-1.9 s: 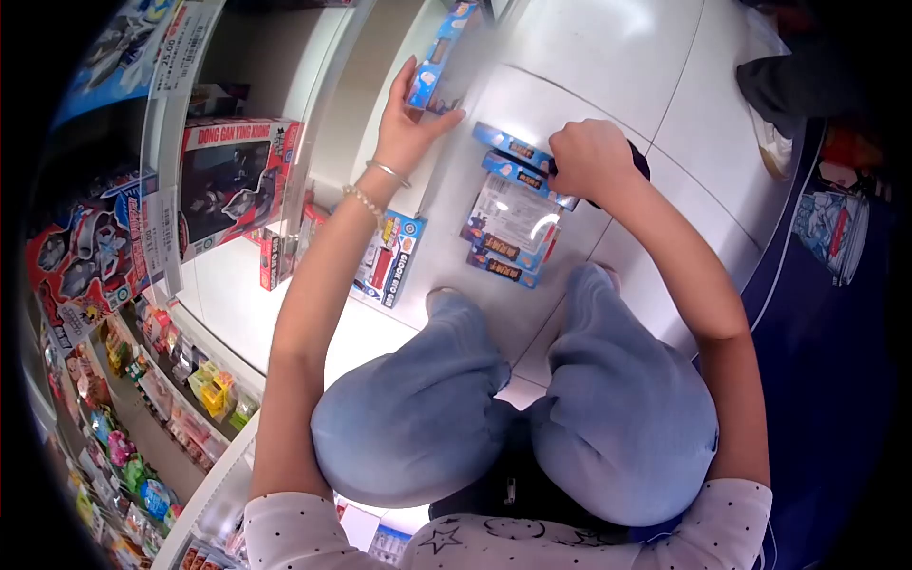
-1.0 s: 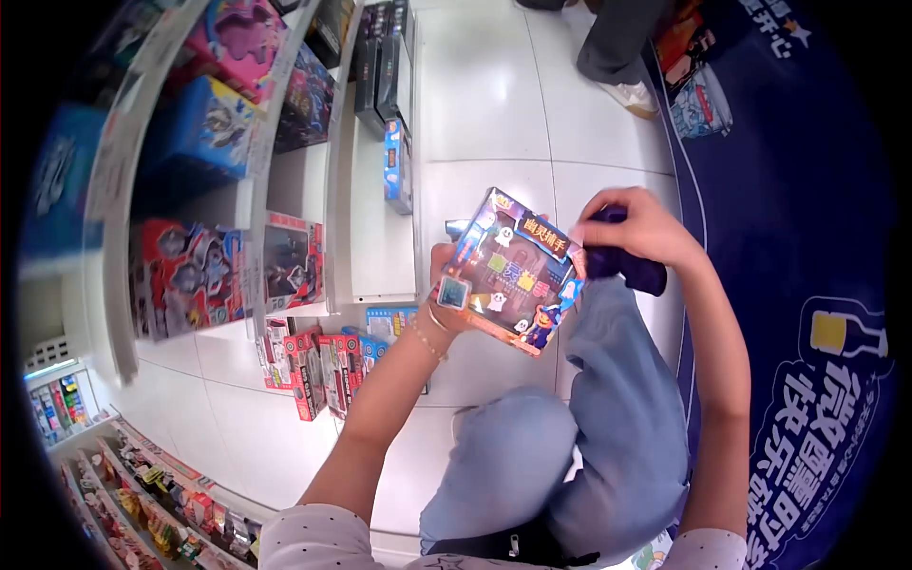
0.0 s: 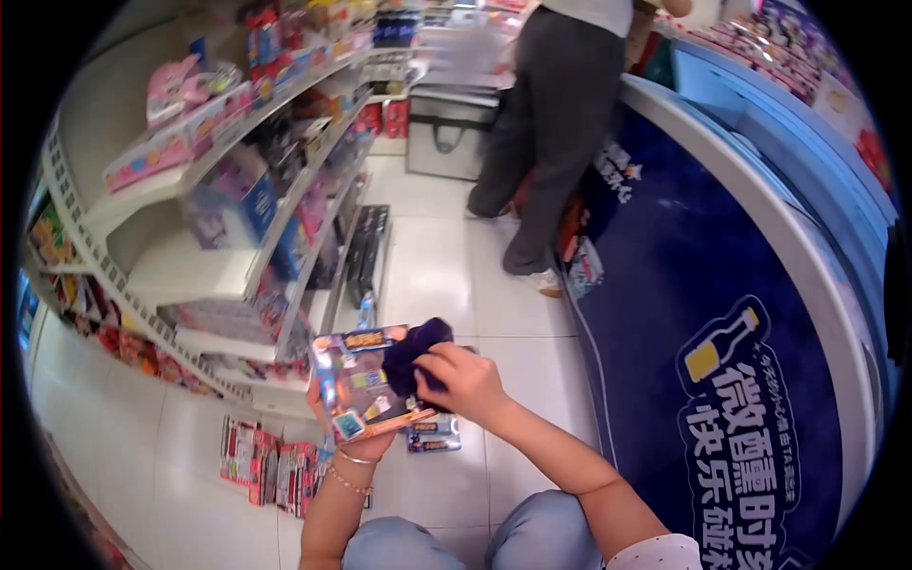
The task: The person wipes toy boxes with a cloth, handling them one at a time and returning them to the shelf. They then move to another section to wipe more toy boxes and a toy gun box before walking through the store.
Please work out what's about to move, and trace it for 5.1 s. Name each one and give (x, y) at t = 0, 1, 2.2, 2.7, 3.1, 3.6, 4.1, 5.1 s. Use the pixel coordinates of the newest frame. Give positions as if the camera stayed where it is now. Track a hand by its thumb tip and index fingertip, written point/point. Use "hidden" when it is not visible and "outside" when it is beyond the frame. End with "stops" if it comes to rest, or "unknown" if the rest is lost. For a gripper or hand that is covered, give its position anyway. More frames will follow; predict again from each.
dark purple cloth: (413, 353) (457, 370) (459, 448) (456, 444) (454, 446) (458, 443) (463, 431) (527, 361)
blue ghost game box: (368, 382) (425, 377) (321, 390) (345, 319) (352, 318) stops
blue ghost game box: (417, 372) (417, 372) (417, 372) (417, 372) (417, 372) (417, 372) (429, 375) (478, 412)
left hand: (314, 373)/(366, 341) (398, 374)/(415, 363) (311, 392)/(296, 390) (349, 334)/(343, 330) (354, 331)/(349, 327) (369, 335)/(342, 322) (417, 375)/(413, 363) (453, 409)/(437, 378)
right hand: (422, 373)/(424, 360) (464, 337)/(441, 336) (448, 432)/(444, 436) (447, 428)/(444, 434) (444, 429)/(441, 436) (449, 426)/(445, 433) (463, 406)/(455, 416) (538, 339)/(517, 341)

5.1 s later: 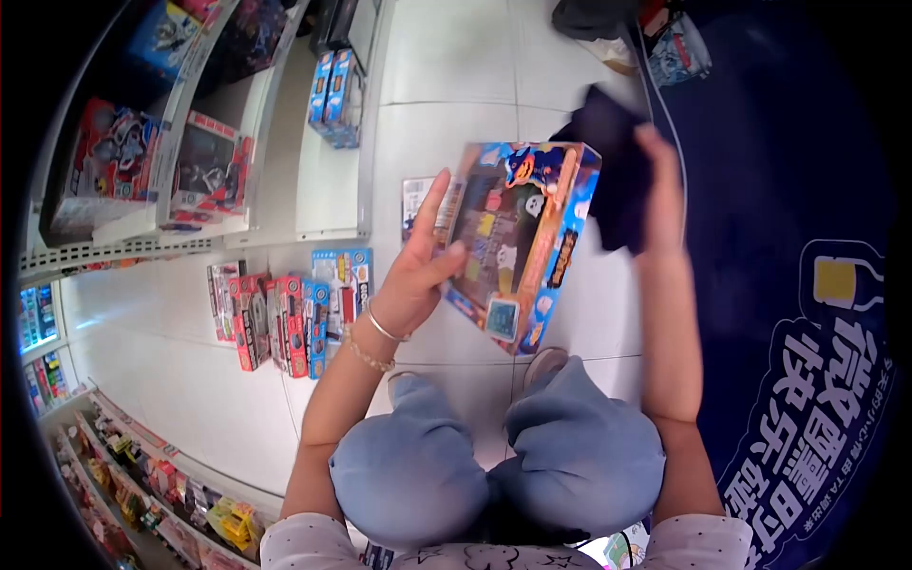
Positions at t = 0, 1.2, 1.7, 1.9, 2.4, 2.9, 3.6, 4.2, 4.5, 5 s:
dark purple cloth: (616, 164) (477, 327) (504, 269) (524, 267) (484, 289) (490, 282) (492, 282) (526, 243) (573, 181) (452, 221)
blue ghost game box: (516, 242) (422, 214) (402, 198) (410, 203) (331, 249) (290, 119) (304, 99) stops
blue ghost game box: (419, 204) (419, 204) (419, 204) (419, 204) (419, 204) (419, 204) (419, 204) (442, 201) (441, 206) (448, 199)
left hand: (469, 249)/(442, 177) (480, 280)/(387, 179) (469, 242)/(417, 167) (478, 270)/(423, 174) (328, 288)/(341, 285) (304, 155)/(289, 148) (322, 139)/(307, 124) (428, 242)/(434, 175) (443, 224)/(443, 198) (474, 270)/(379, 190)
right hand: (641, 130)/(599, 123) (462, 227)/(439, 232) (534, 181)/(478, 198) (521, 178)/(495, 181) (466, 242)/(483, 267) (476, 238)/(487, 266) (478, 237)/(488, 264) (533, 184)/(520, 214) (584, 159)/(576, 153) (455, 272)/(455, 261)

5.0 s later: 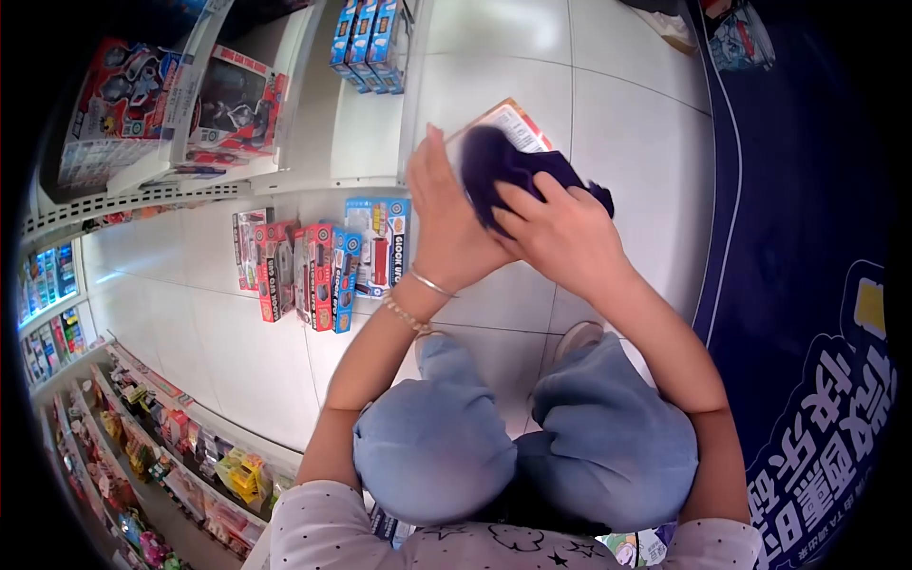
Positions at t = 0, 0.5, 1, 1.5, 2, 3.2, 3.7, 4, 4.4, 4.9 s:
dark purple cloth: (510, 174) (612, 213) (565, 223) (591, 146) (492, 257) (594, 232) (565, 240) (565, 239) stops
blue ghost game box: (506, 150) (551, 237) (482, 153) (523, 214) (566, 181) (449, 169) (436, 214) (293, 171) (325, 58) (326, 44)
left hand: (529, 229)/(433, 130) (528, 293)/(498, 156) (504, 213)/(466, 156) (506, 233)/(505, 178) (526, 262)/(520, 204) (421, 187)/(452, 163) (364, 224)/(382, 213) (285, 194)/(283, 191) (338, 99)/(320, 95) (369, 93)/(332, 72)
right hand: (509, 230)/(510, 218) (568, 172)/(572, 175) (569, 157)/(554, 166) (550, 217)/(571, 185) (484, 249)/(514, 216) (556, 182)/(577, 216) (534, 208)/(540, 211) (531, 209)/(537, 217) (530, 204)/(539, 215) (530, 201)/(539, 213)

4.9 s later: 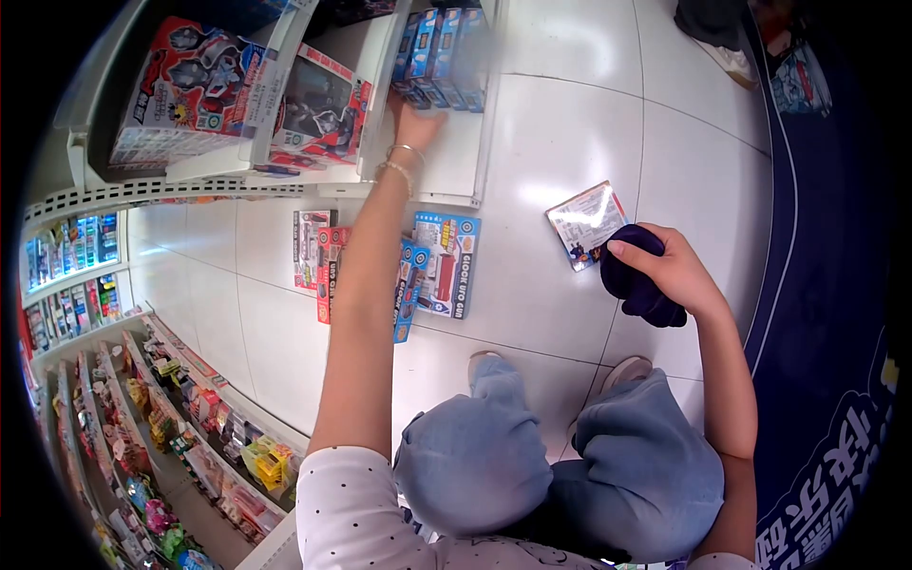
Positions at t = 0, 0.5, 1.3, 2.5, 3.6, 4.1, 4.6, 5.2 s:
dark purple cloth: (638, 278) (644, 277) (645, 276) (647, 273) (642, 274) (625, 234) (509, 144) (550, 104)
blue ghost game box: (472, 60) (470, 53) (470, 55) (505, 53) (464, 48) stops
blue ghost game box: (447, 58) (448, 50) (447, 54) (480, 54) (441, 46) (446, 55) stops
left hand: (447, 109)/(410, 84) (488, 97)/(400, 84) (457, 104)/(448, 105) (471, 80)/(430, 68) (474, 71)/(414, 93) (400, 92)/(381, 96) (386, 72)/(403, 65) (388, 71)/(394, 64)
right hand: (613, 244)/(617, 255) (621, 243)/(623, 253) (624, 243)/(626, 254) (624, 240)/(626, 252) (621, 242)/(618, 253) (585, 211)/(607, 192) (479, 125)/(492, 74) (470, 91)/(485, 78)

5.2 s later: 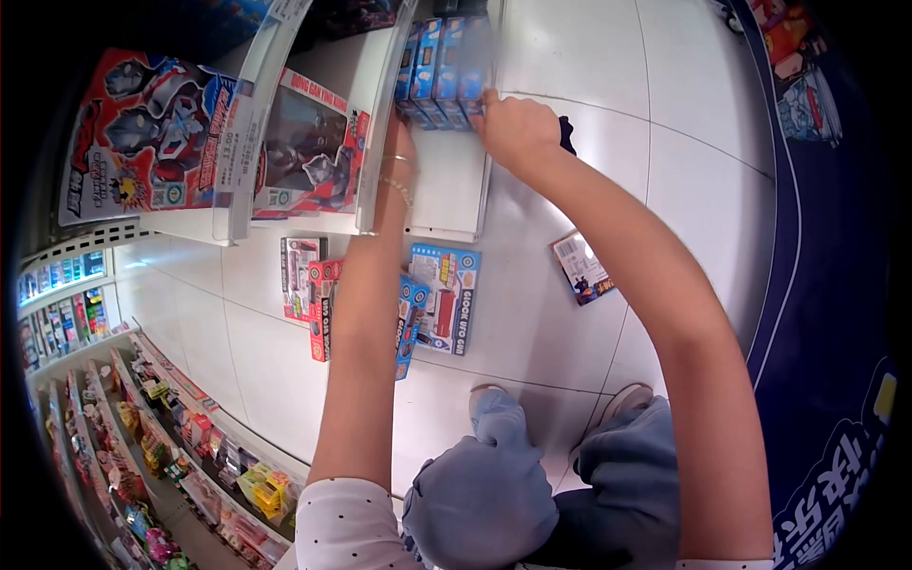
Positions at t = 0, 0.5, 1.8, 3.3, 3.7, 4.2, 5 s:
dark purple cloth: (564, 135) (590, 196) (650, 301) (726, 275) (737, 304) (655, 344) (620, 352)
blue ghost game box: (586, 265) (586, 265) (724, 345) (660, 355) (653, 336) (667, 295) (571, 269)
left hand: (384, 92)/(389, 82) (405, 143)/(382, 137) (659, 400)/(639, 298) (584, 343)/(671, 328) (561, 349)/(657, 318) (645, 407)/(646, 282) (554, 294)/(541, 268)
right hand: (477, 120)/(493, 103) (554, 138)/(571, 141) (628, 358)/(616, 330) (698, 335)/(711, 307) (750, 275)/(738, 260) (693, 269)/(657, 251) (628, 309)/(615, 304)

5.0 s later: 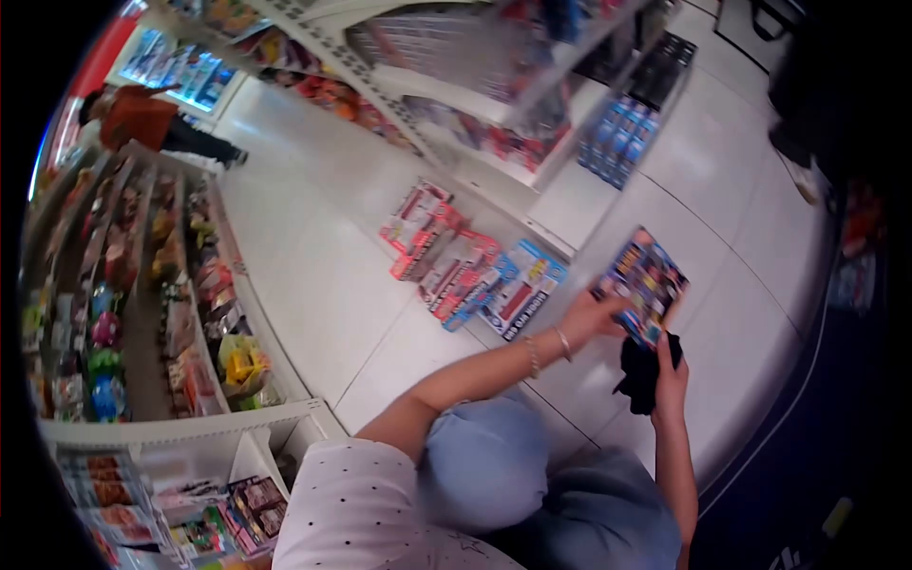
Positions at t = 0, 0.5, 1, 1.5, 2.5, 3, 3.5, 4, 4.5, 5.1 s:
dark purple cloth: (644, 372) (647, 367) (651, 363) (648, 361) (729, 320) (594, 340) (359, 318) hidden hidden (40, 345)
blue ghost game box: (643, 286) (521, 188) (549, 149) (573, 117) hidden hidden hidden hidden hidden hidden
left hand: (624, 298)/(620, 284) (521, 166)/(515, 157) (552, 137)/(552, 128) (558, 142)/(557, 128) (418, 346)/(416, 325) (514, 561)/(539, 525) outside (157, 116)/(174, 109) (110, 112)/(117, 111) (115, 120)/(122, 116)
right hand: (665, 337)/(655, 337) (665, 340)/(653, 344) (667, 340)/(658, 345) (664, 337)/(654, 342) (748, 277)/(731, 283) (590, 269)/(595, 291) (306, 338)/(425, 288) unknown

